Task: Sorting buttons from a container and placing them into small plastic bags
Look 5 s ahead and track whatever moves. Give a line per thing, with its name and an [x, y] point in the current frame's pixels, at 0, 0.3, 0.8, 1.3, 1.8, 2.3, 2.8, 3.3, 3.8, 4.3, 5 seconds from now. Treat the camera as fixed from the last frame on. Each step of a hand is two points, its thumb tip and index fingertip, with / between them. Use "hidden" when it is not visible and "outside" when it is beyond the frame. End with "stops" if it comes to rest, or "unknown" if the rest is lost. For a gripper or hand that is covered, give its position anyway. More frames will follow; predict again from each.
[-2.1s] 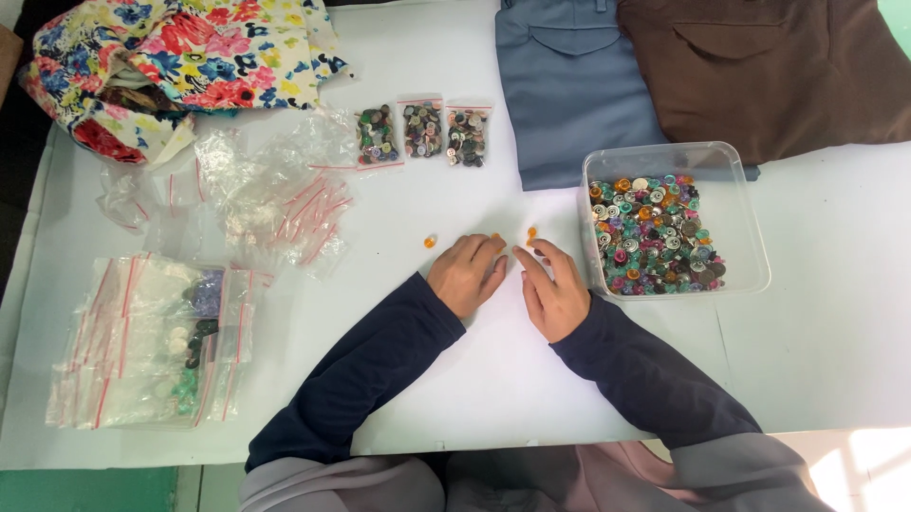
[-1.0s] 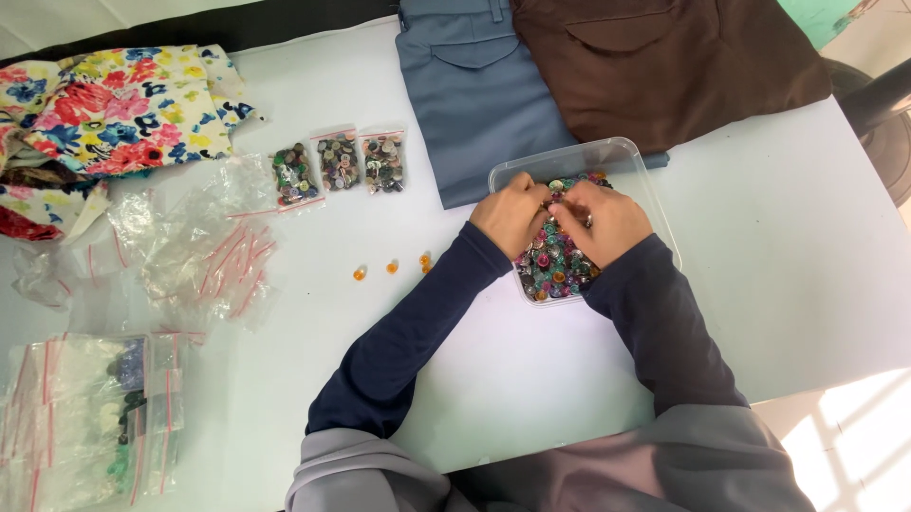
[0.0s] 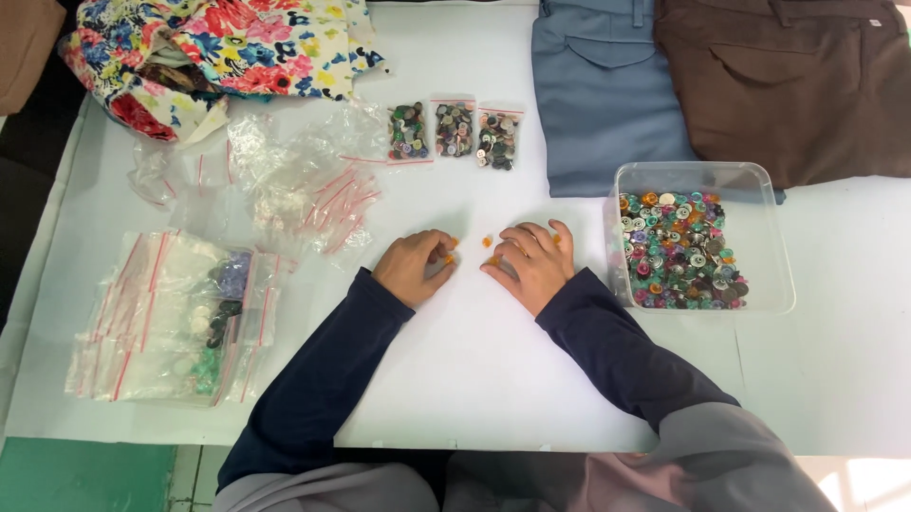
left hand: [453, 267]/[449, 249] [454, 262]/[448, 254] [470, 266]/[464, 253] [655, 265]/[663, 236] [656, 242]/[652, 239] [673, 236]/[677, 224] [553, 230]/[558, 218] [404, 255]/[400, 249] [416, 265]/[414, 255] [345, 283]/[339, 265] [333, 295]/[320, 270]
right hand: [482, 263]/[498, 257] [476, 255]/[497, 248] [502, 262]/[517, 243] [684, 251]/[686, 223] [661, 253]/[667, 226] [686, 226]/[681, 214] [688, 220]/[688, 207] [417, 255]/[415, 246] [420, 252]/[417, 244] [367, 271]/[352, 262] [323, 251]/[321, 239]

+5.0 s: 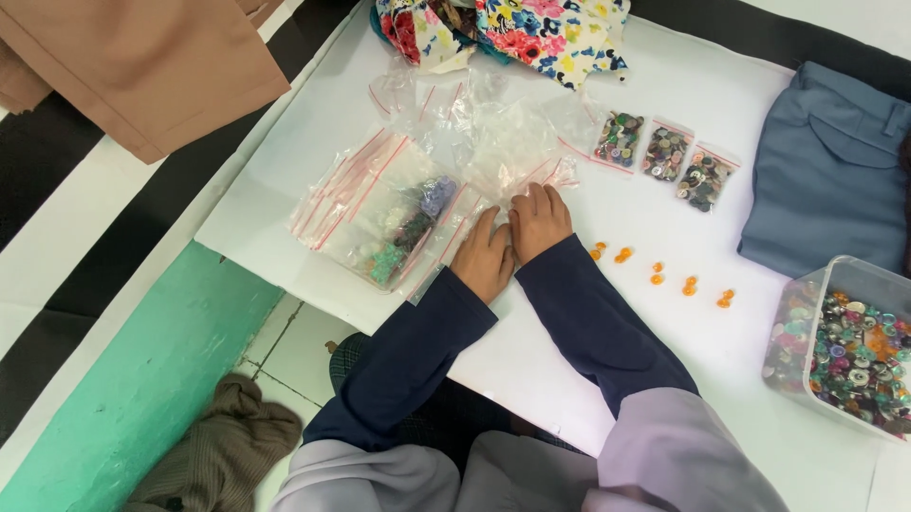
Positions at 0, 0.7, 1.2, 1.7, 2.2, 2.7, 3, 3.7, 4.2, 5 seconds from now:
small clear zip bag with red strip: hidden [527, 235] [553, 256] [617, 264] [662, 238] [680, 272] [645, 279] [645, 275] [618, 274] [587, 231]
left hand: [508, 250]/[507, 224] [530, 269]/[534, 236] [563, 274]/[568, 255] [620, 259]/[636, 246] [630, 228]/[646, 225] [627, 221]/[642, 275] [640, 248]/[632, 274] [672, 251]/[665, 268] [643, 257]/[653, 267] [588, 193]/[618, 203]
right hand: [510, 209]/[516, 199] [530, 229]/[526, 217] [581, 255]/[562, 237] [615, 299]/[636, 265] [656, 257]/[666, 242] [674, 270]/[693, 243] [654, 265]/[693, 255] [660, 266]/[667, 257] [648, 277]/[660, 272] [635, 247]/[634, 230]

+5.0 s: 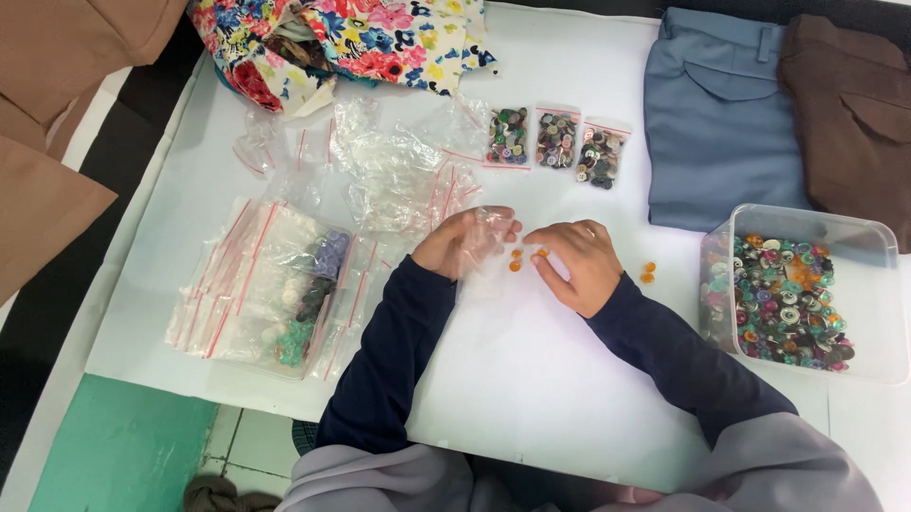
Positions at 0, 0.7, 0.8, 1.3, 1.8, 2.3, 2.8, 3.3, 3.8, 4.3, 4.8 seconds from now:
small clear zip bag with red strip: [485, 249] [503, 250] [499, 249] [521, 274] [516, 277] [518, 282] [497, 244] [502, 248] [513, 269] [505, 252] [522, 273]
pair of orange buttons: [515, 260] [552, 243] [569, 236] [551, 245] [528, 278] [509, 305] [495, 271] [494, 275] [499, 290] hidden hidden
pair of orange buttons: [541, 255] [541, 255] [541, 255] hidden hidden hidden hidden hidden [558, 237] [496, 274] hidden
pair of orange buttons: [575, 261] [575, 261] [575, 261] [575, 261] [575, 261] [575, 261] [575, 261] [575, 261] [575, 261] [572, 254] [567, 243]
left hand: [472, 213]/[510, 210] [479, 203]/[519, 210] [474, 202]/[516, 212] [521, 256]/[547, 263] [532, 245]/[549, 268] [533, 255]/[548, 265] [486, 203]/[526, 207] [495, 211]/[533, 216] [519, 244]/[546, 251] [497, 216]/[537, 222] [523, 244]/[553, 257]
right hand: [533, 258]/[526, 241] [556, 251]/[552, 241] [569, 241]/[565, 231] [553, 254]/[548, 233] [537, 286]/[543, 276] [541, 288]/[547, 290] [540, 262]/[534, 255] [540, 281]/[539, 281] [559, 253]/[557, 247] [571, 272]/[566, 248] [561, 252]/[569, 235]

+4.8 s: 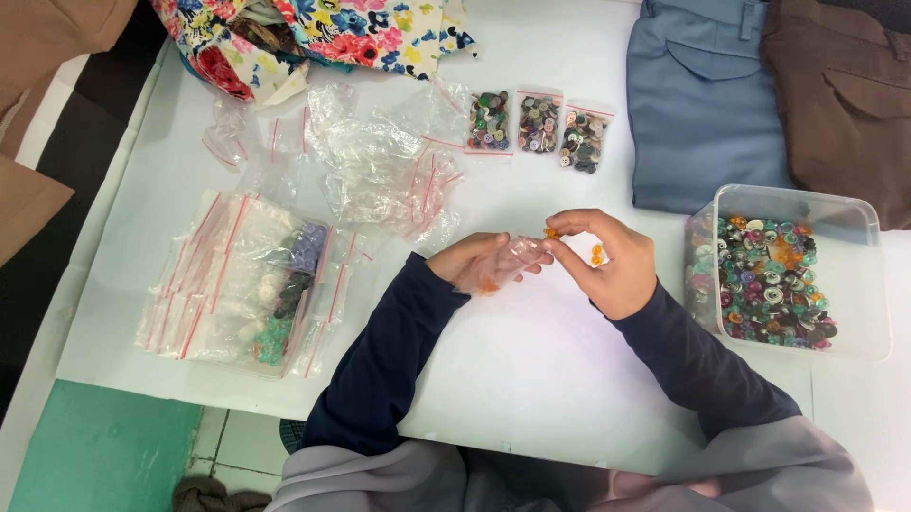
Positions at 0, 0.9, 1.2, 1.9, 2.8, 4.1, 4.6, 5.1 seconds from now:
small clear zip bag with red strip: [507, 265] [508, 252] [524, 275] [516, 266] [514, 270] [550, 218] [554, 226] [556, 233]
pair of orange buttons: [551, 232] [501, 276] hidden hidden hidden hidden hidden hidden
pair of orange buttons: [596, 255] [578, 257] [567, 239] [512, 279] hidden hidden hidden hidden
left hand: [507, 235]/[538, 247] [495, 208]/[538, 220] [524, 240]/[559, 260] [514, 225]/[552, 242] [521, 236]/[556, 252] [548, 263]/[538, 239] [550, 266]/[537, 239] [532, 261]/[530, 244]
right hand: [545, 242]/[553, 224] [582, 261]/[575, 256] [565, 250]/[560, 229] [615, 254]/[613, 261] [566, 233]/[567, 224] [556, 235]/[551, 228] [548, 245]/[549, 235] [542, 254]/[547, 233]

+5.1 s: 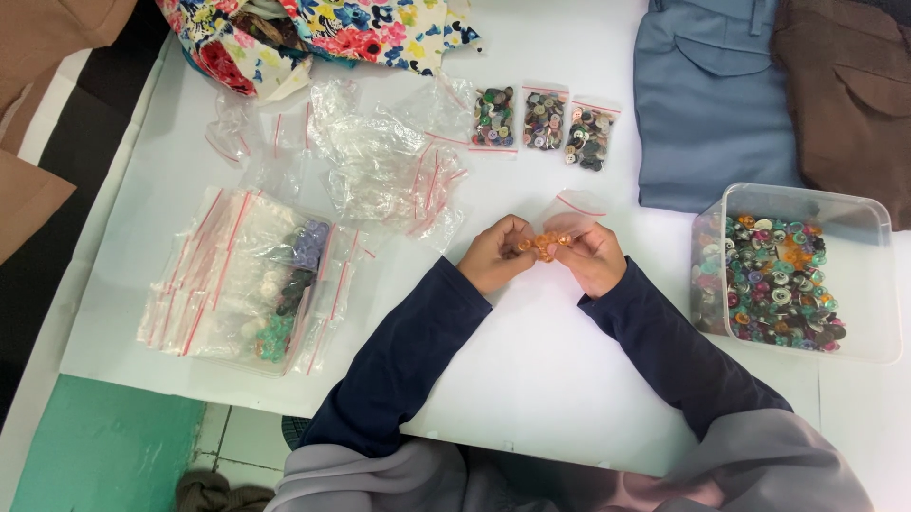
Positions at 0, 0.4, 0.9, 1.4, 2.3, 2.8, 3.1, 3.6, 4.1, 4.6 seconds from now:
small clear zip bag with red strip: [559, 228] [555, 235] [563, 221] [562, 226] [565, 230] [561, 234] [553, 233] [535, 230] stops
left hand: [535, 255]/[534, 239] [535, 257]/[534, 237] [541, 253]/[535, 235] [541, 258]/[537, 243] [534, 246]/[537, 238] [528, 236]/[532, 234] [523, 238]/[524, 234] [535, 235]/[531, 235] [544, 256]/[539, 233] [545, 257]/[538, 237]
right hand: [546, 249]/[551, 228] [545, 251]/[550, 231] [551, 246]/[554, 221] [546, 250]/[550, 222] [549, 249]/[556, 219] [549, 247]/[558, 216] [560, 235]/[558, 230] stops

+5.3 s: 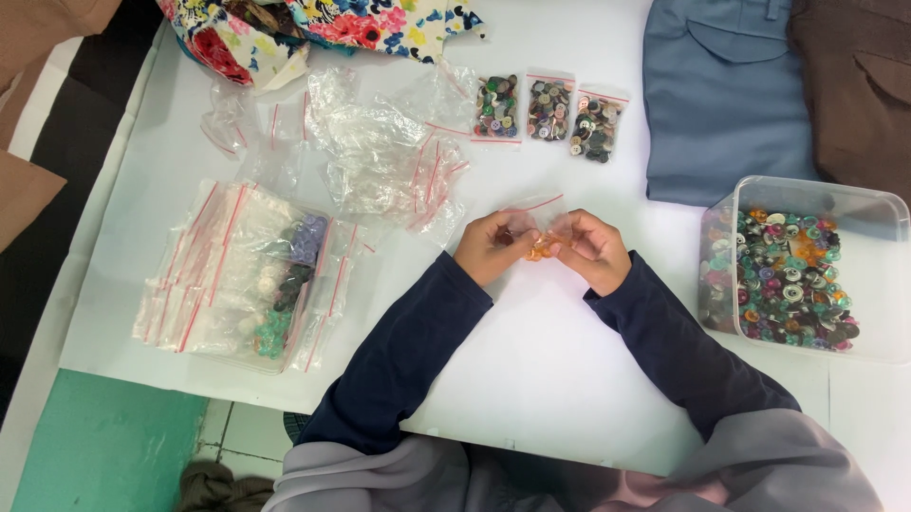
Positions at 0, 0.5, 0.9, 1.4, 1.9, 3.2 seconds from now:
small clear zip bag with red strip: [538, 228] [560, 221] [565, 222] [560, 219] [575, 224] [567, 227]
left hand: [539, 236]/[532, 228] [552, 261]/[544, 239] [548, 247]/[541, 240] [538, 238]/[533, 228] [541, 257]/[539, 239] [540, 247]/[537, 236]

